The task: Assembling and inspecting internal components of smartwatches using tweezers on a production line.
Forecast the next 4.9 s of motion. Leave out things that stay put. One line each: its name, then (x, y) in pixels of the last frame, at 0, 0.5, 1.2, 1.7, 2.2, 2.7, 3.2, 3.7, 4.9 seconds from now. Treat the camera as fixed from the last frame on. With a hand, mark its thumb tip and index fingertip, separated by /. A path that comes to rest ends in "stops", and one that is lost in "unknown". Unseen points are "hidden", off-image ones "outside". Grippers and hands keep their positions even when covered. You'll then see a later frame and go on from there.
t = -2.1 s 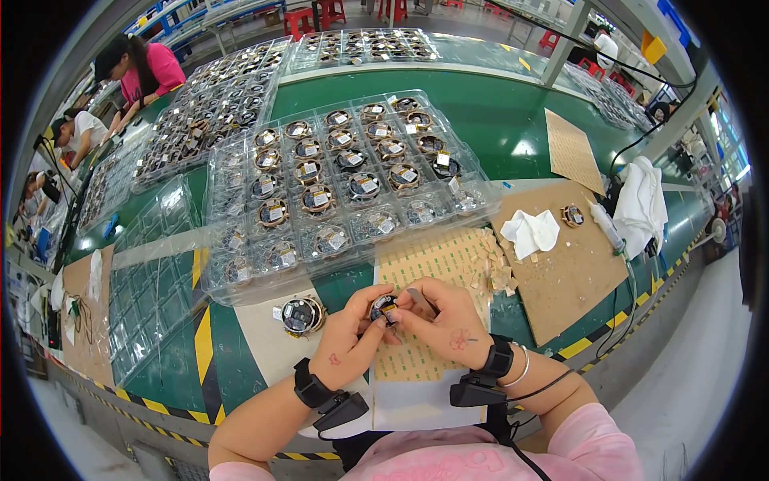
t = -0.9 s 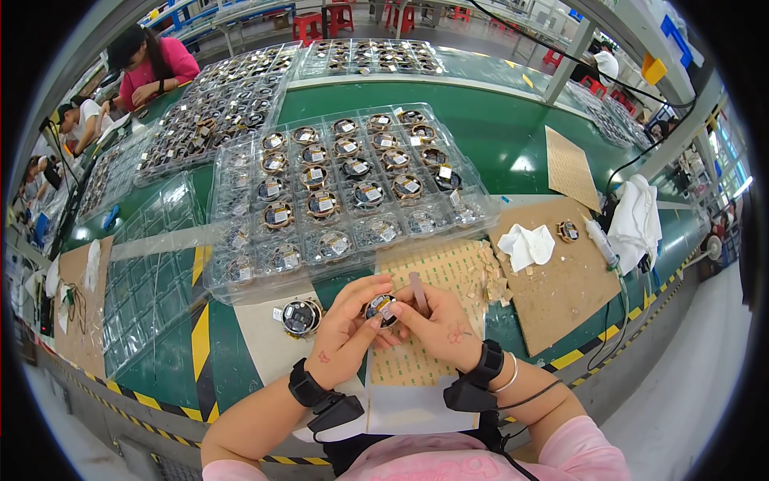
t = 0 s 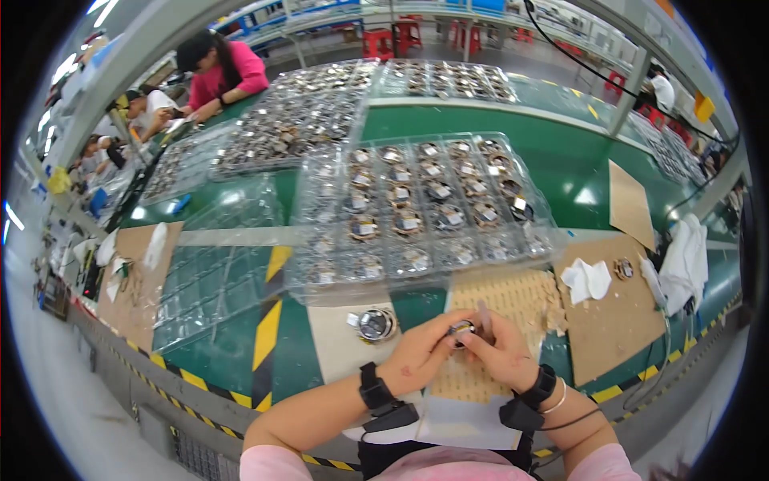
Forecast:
gold-rimmed smartwatch case: (463, 332) (455, 330) (449, 329) (443, 342) (454, 344) (455, 343) (457, 347) (454, 347) (450, 346)
metal tweezers: (485, 320) (488, 316) (486, 315) (477, 323) (473, 323) stops
left hand: (448, 335)/(465, 308) (459, 329)/(466, 305) (454, 332)/(452, 322) (453, 343)/(452, 330) (463, 358)/(463, 325) (462, 362)/(459, 326) (464, 365)/(474, 331) (461, 362)/(474, 331) (455, 366)/(466, 331)
right hand: (462, 335)/(459, 328) (471, 331)/(464, 329) (472, 331)/(464, 325) (465, 340)/(460, 340) (461, 338)/(459, 340) (459, 344)/(456, 340) (457, 347)/(462, 344) (453, 347)/(461, 340) (451, 352)/(455, 341)

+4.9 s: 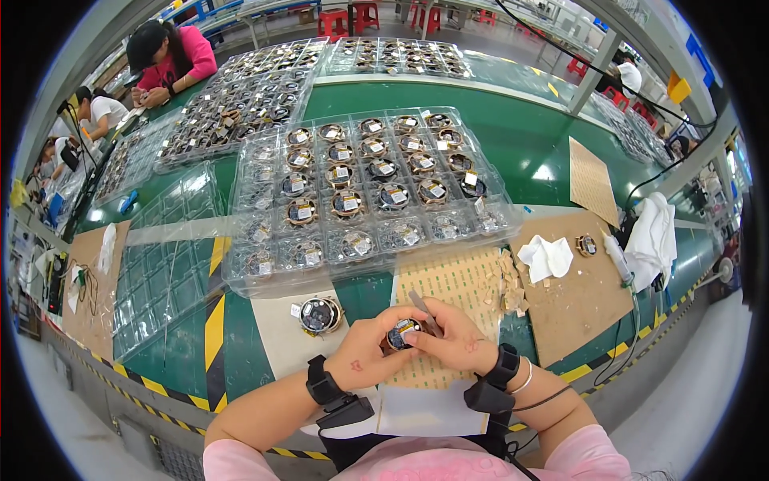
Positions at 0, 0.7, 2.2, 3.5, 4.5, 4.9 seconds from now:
gold-rimmed smartwatch case: (405, 333) (388, 312) (386, 284) (397, 316) (398, 324) (399, 324)
metal tweezers: (423, 309) (463, 312) (381, 406) (461, 309) (459, 317) (459, 319)
left hand: (412, 354)/(421, 317) (407, 332)/(406, 293) (394, 285)/(403, 265) (403, 322)/(410, 301) (397, 323)/(412, 306) (395, 319)/(413, 307)
right hand: (407, 339)/(411, 327) (447, 287)/(432, 305) (357, 412)/(359, 407) (444, 303)/(442, 307) (441, 322)/(442, 313) (440, 323)/(441, 313)

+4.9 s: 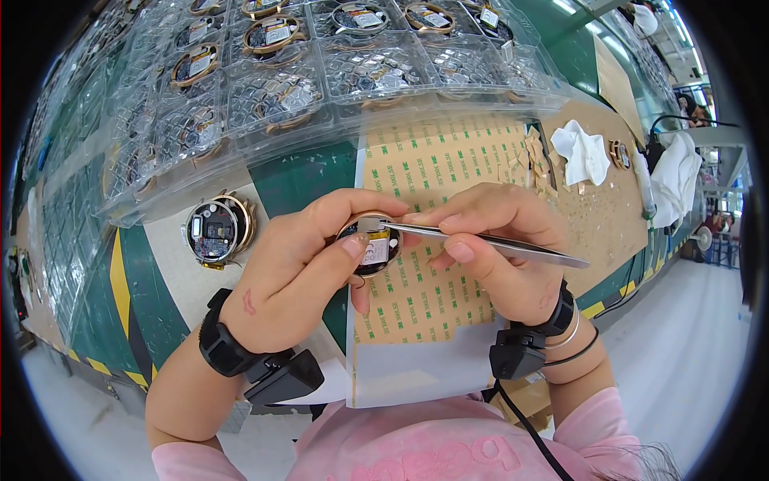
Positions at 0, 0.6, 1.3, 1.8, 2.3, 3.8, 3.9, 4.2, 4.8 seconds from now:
metal tweezers: (487, 243) (488, 248) (488, 256) (488, 259) (486, 261) (480, 265) (480, 266) (472, 272) (471, 275)
left hand: (362, 236)/(394, 208) (361, 232)/(393, 205) (356, 234)/(389, 193) (359, 237)/(390, 193) (356, 241)/(388, 200) (360, 231)/(393, 207) (359, 231)/(392, 208) (352, 230)/(391, 211) (344, 231)/(386, 195)
right hand: (450, 247)/(450, 227) (449, 255)/(452, 235) (449, 254)/(454, 238) (450, 260)/(456, 245) (449, 265)/(453, 247) (444, 266)/(450, 249) (443, 267)/(448, 250) (437, 271)/(445, 255) (431, 271)/(441, 257)

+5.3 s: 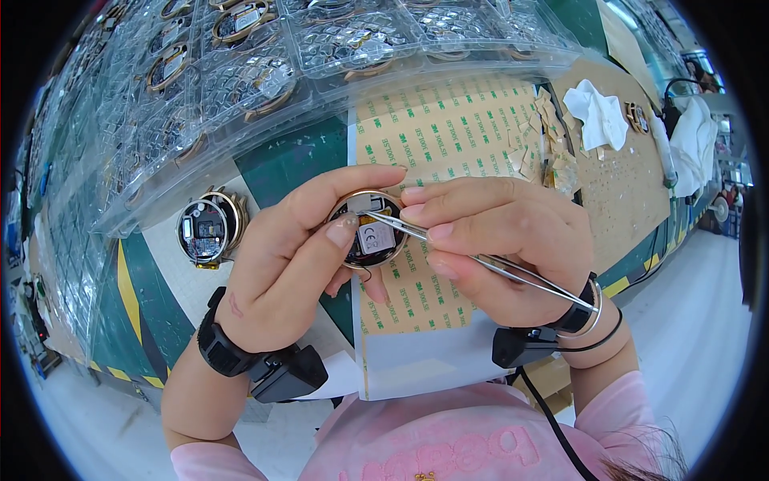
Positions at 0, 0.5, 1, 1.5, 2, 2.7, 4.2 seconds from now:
metal tweezers: (484, 257) (483, 252) (481, 261) (477, 262) (474, 262) (466, 258) (482, 263)
left hand: (338, 218)/(383, 173) (344, 213)/(388, 175) (343, 206)/(386, 186) (345, 201)/(387, 182) (344, 203)/(382, 181) (338, 207)/(378, 174) (339, 216)/(387, 172)

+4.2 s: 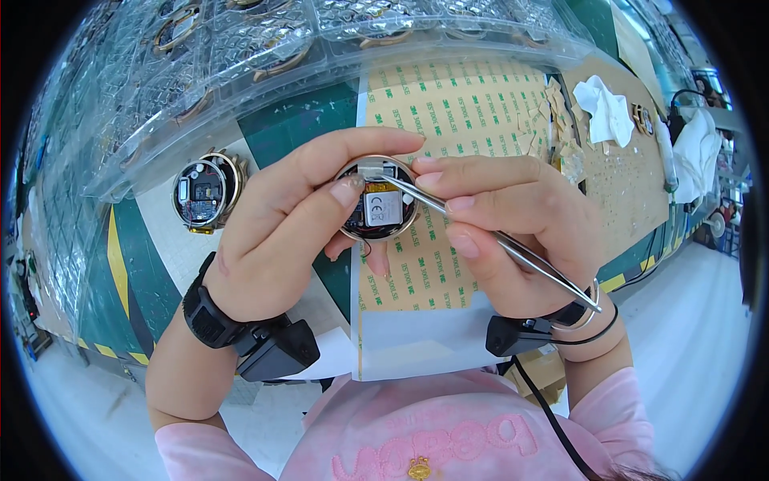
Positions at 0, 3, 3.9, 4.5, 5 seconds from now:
gold-rimmed smartwatch case: (377, 197) (371, 193) (521, 14) outside (547, 15)
metal tweezers: (493, 234) (711, 313) (634, 47) outside (570, 13)
left hand: (347, 178)/(396, 141) (359, 186)/(406, 128) (375, 168)/(393, 107) (369, 164)/(406, 136) unknown
right hand: (454, 230)/(462, 210) (637, 238)/(656, 248) (523, 11)/(517, 6) outside outside

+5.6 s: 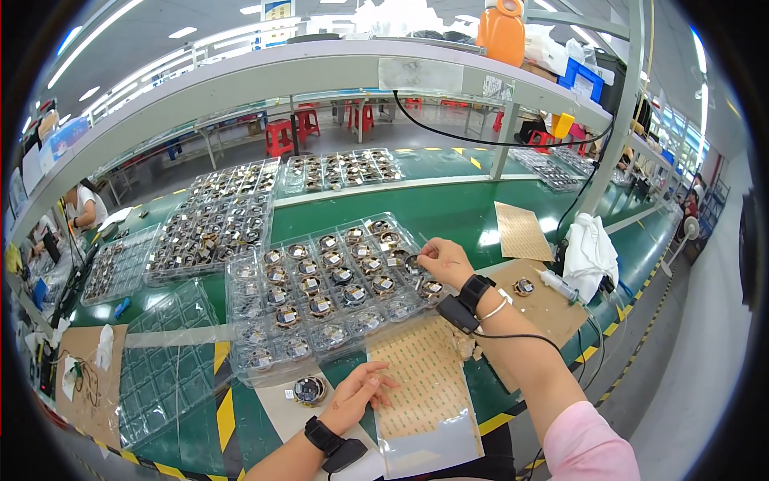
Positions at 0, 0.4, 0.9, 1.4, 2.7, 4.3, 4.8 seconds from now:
metal tweezers: (426, 311) (414, 337) (433, 344) (421, 373) (418, 378) (418, 372) (419, 364)
black smartwatch case: (415, 263) (382, 353) (372, 378) (370, 382) (373, 384) stops
left hand: (376, 378)/(387, 366) (368, 372)/(364, 352) (368, 378)/(369, 364) (382, 394)/(367, 361) (387, 396)/(374, 363) (382, 399)/(374, 362) (385, 402)/(378, 362)
right hand: (421, 259)/(424, 257) (395, 346)/(383, 337) (432, 318)/(420, 340) (400, 384)/(410, 372) (398, 388)/(400, 375) (399, 381)/(400, 372) (400, 374)/(399, 371)

